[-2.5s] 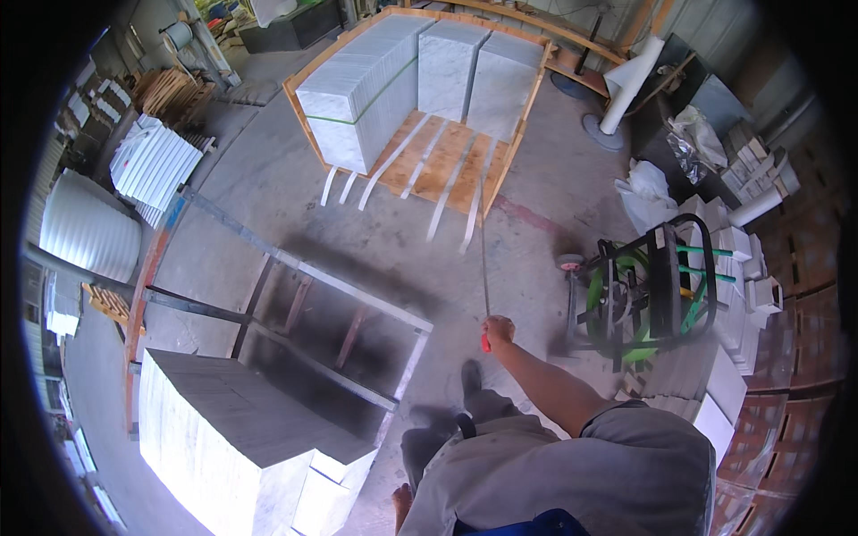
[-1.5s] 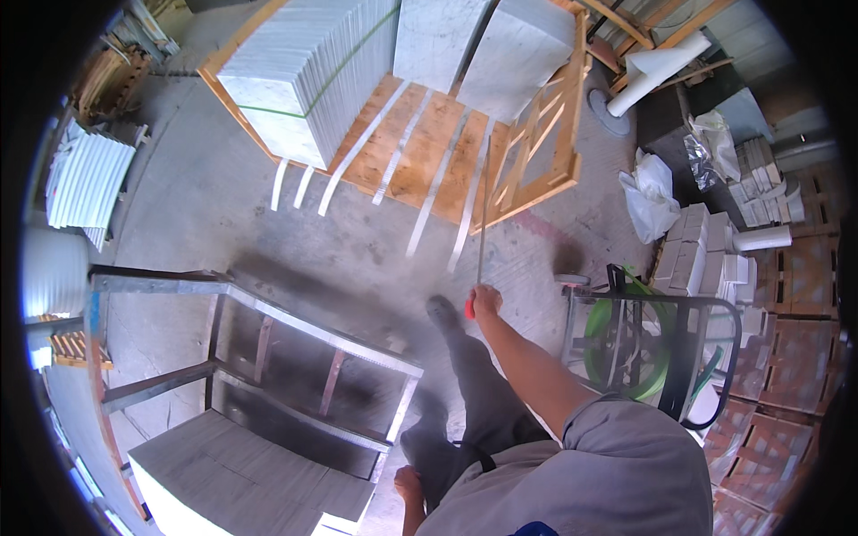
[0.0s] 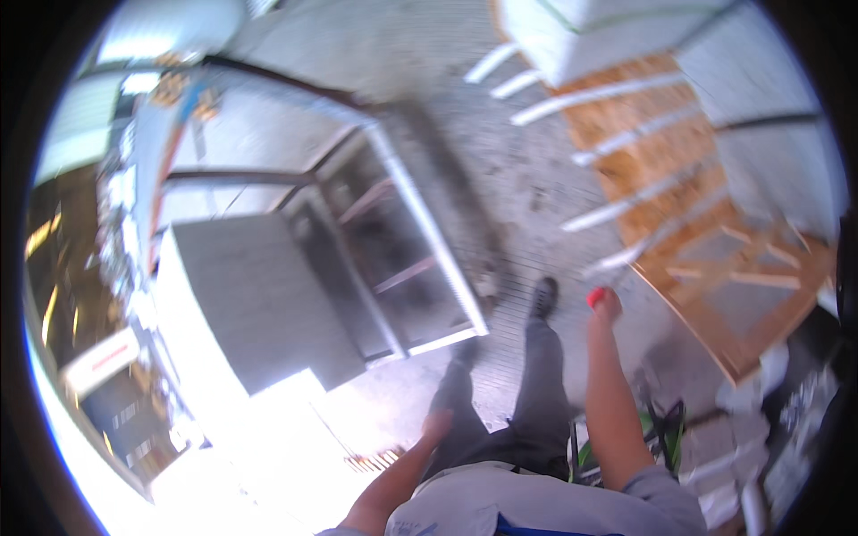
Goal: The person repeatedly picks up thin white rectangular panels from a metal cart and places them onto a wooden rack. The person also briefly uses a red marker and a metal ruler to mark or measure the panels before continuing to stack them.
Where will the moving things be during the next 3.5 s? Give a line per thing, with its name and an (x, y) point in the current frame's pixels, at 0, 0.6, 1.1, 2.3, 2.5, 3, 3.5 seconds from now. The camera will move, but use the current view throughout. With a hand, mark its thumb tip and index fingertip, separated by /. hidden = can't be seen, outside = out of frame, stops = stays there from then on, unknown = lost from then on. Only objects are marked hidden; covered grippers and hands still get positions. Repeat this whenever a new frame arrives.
red tape measure: (597, 297) (538, 385) (459, 436) (458, 437) (463, 436) (461, 447) (455, 436)
left hand: (449, 417)/(447, 418) (466, 409)/(463, 402) (406, 396)/(414, 387) (443, 437)/(440, 428) (443, 429)/(441, 417) (449, 445)/(450, 434) (429, 429)/(451, 423)
right hand: (603, 289)/(598, 292) (540, 367)/(536, 372) (449, 425)/(452, 426) (445, 429)/(447, 426) (446, 432)/(447, 432) (444, 447)/(450, 440) (457, 444)/(458, 431)

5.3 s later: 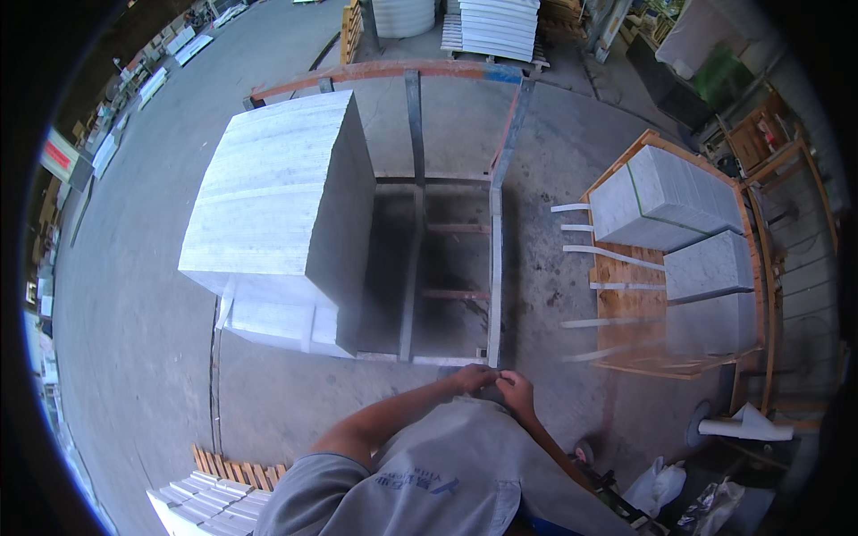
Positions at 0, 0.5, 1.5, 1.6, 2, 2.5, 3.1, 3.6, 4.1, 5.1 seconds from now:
red tape measure: (491, 379) (459, 387) (395, 400) (381, 379) (321, 258) (320, 202) (325, 195) (310, 243) (306, 257) (306, 270)
left hand: (496, 375)/(499, 377) (489, 385)/(489, 380) (398, 395)/(404, 398) (378, 371)/(384, 372) (318, 245)/(324, 247) (321, 187)/(326, 188) (324, 181)/(328, 182) (315, 229)/(318, 230) (306, 241)/(312, 246) (303, 260)/(307, 267)
right hand: (500, 381)/(503, 372) (495, 382)/(493, 384) (556, 306)/(552, 308) (546, 320)/(543, 322) (506, 403)/(505, 406) (465, 449)/(467, 451) (460, 448)/(462, 448) (461, 438)/(462, 440) (476, 426)/(477, 428) (488, 397)/(486, 401)

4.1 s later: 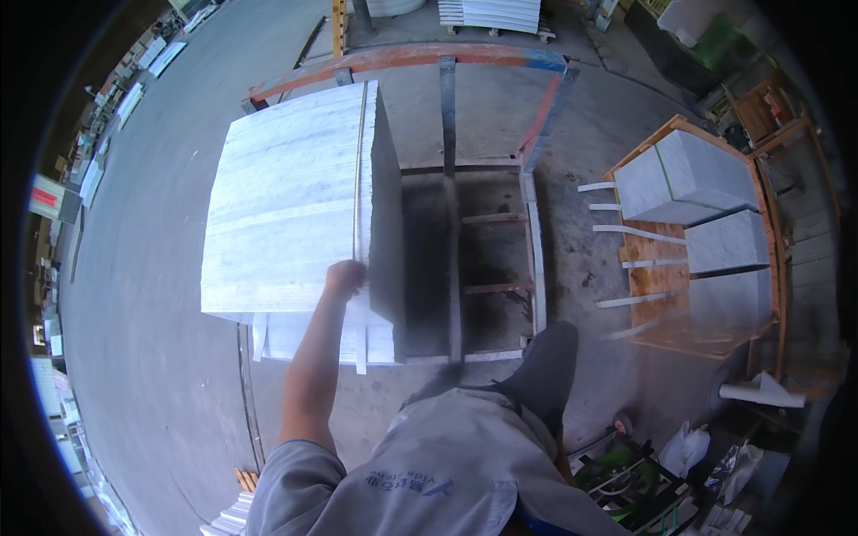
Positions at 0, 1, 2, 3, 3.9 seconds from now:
left hand: (356, 264)/(364, 269) (356, 286)/(361, 293) (360, 280)/(364, 286) (345, 283)/(343, 272) (341, 278)/(343, 275)
right hand: (546, 423)/(546, 425) (557, 396)/(554, 399) (395, 281)/(377, 262) (399, 280)/(373, 263) (397, 286)/(368, 272)

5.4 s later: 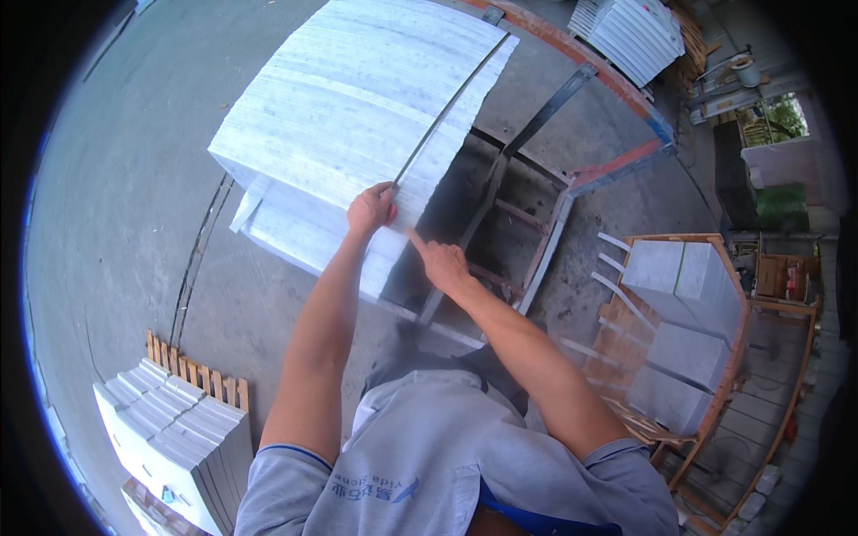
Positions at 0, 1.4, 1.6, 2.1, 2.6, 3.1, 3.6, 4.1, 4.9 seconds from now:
red tape measure: (391, 212) (385, 216) (384, 214) (386, 211) (406, 209) (431, 244) (405, 295) (387, 333) hidden
left hand: (391, 189)/(390, 185) (392, 191)/(392, 187) (388, 191)/(390, 185) (389, 190)/(389, 185) (409, 186)/(411, 193) (439, 216)/(435, 229) (422, 317)/(414, 326) (420, 318)/(408, 325) (404, 346)/(391, 338)
right hand: (434, 257)/(413, 229) (432, 258)/(429, 231) (496, 287)/(500, 274) (507, 412)/(505, 413) (503, 422)/(500, 424) (497, 427)/(494, 430) (481, 430)/(478, 433) (457, 429)/(453, 431) (472, 424)/(467, 425)

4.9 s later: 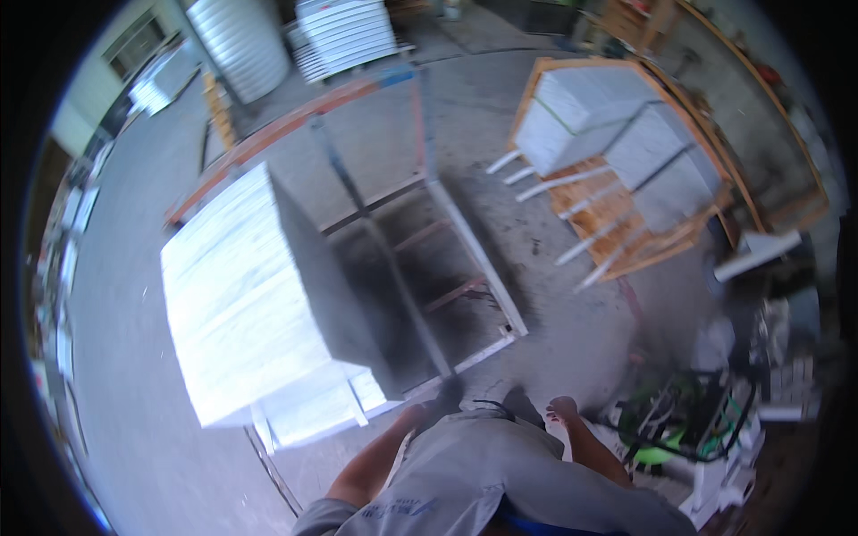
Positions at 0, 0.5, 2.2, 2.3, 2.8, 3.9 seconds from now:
red tape measure: hidden hidden hidden hidden (646, 320) (612, 162)
left hand: (434, 410)/(425, 414) (455, 423)/(452, 421) (610, 355)/(601, 363) (631, 349)/(623, 356) (646, 325)/(646, 319) (515, 279)/(509, 279)
right hand: (548, 401)/(546, 405) (556, 410)/(551, 411) (621, 390)/(622, 385) (625, 372)/(623, 363) (644, 320)/(639, 313) (611, 161)/(611, 168)

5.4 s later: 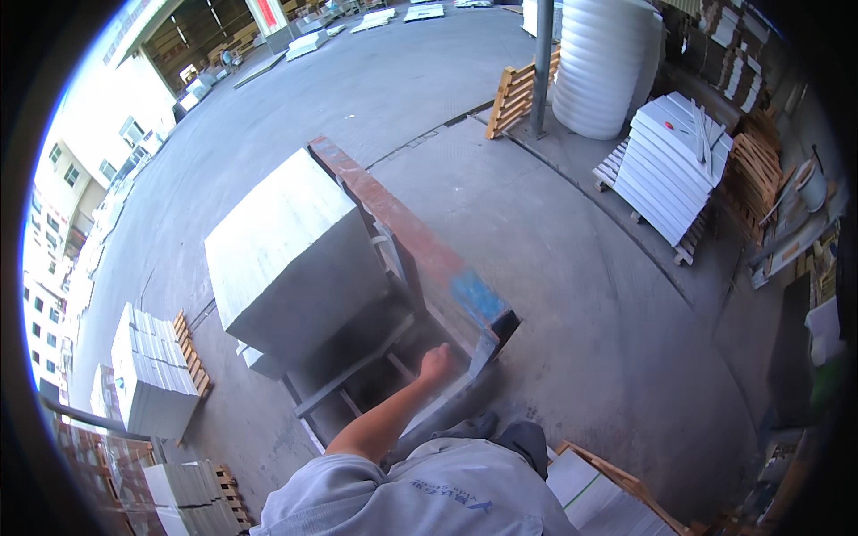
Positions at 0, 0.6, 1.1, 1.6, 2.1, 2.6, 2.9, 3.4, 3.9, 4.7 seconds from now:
left hand: (454, 354)/(456, 365) (473, 311)/(461, 316) (474, 316)/(458, 325) (511, 276)/(502, 269) (688, 219)/(683, 226) (659, 177)/(655, 180) (651, 173)/(648, 173) (659, 177)/(654, 182) (659, 195)/(655, 199) (539, 295)/(547, 301)
right hand: (582, 508)/(590, 515) (602, 429)/(603, 434) (644, 386)/(644, 390) (613, 284)/(610, 288) (595, 234)/(592, 240) (580, 206)/(577, 213) (563, 210)/(560, 219) (563, 216)/(561, 221) (563, 224)/(561, 229) (585, 260)/(586, 266)

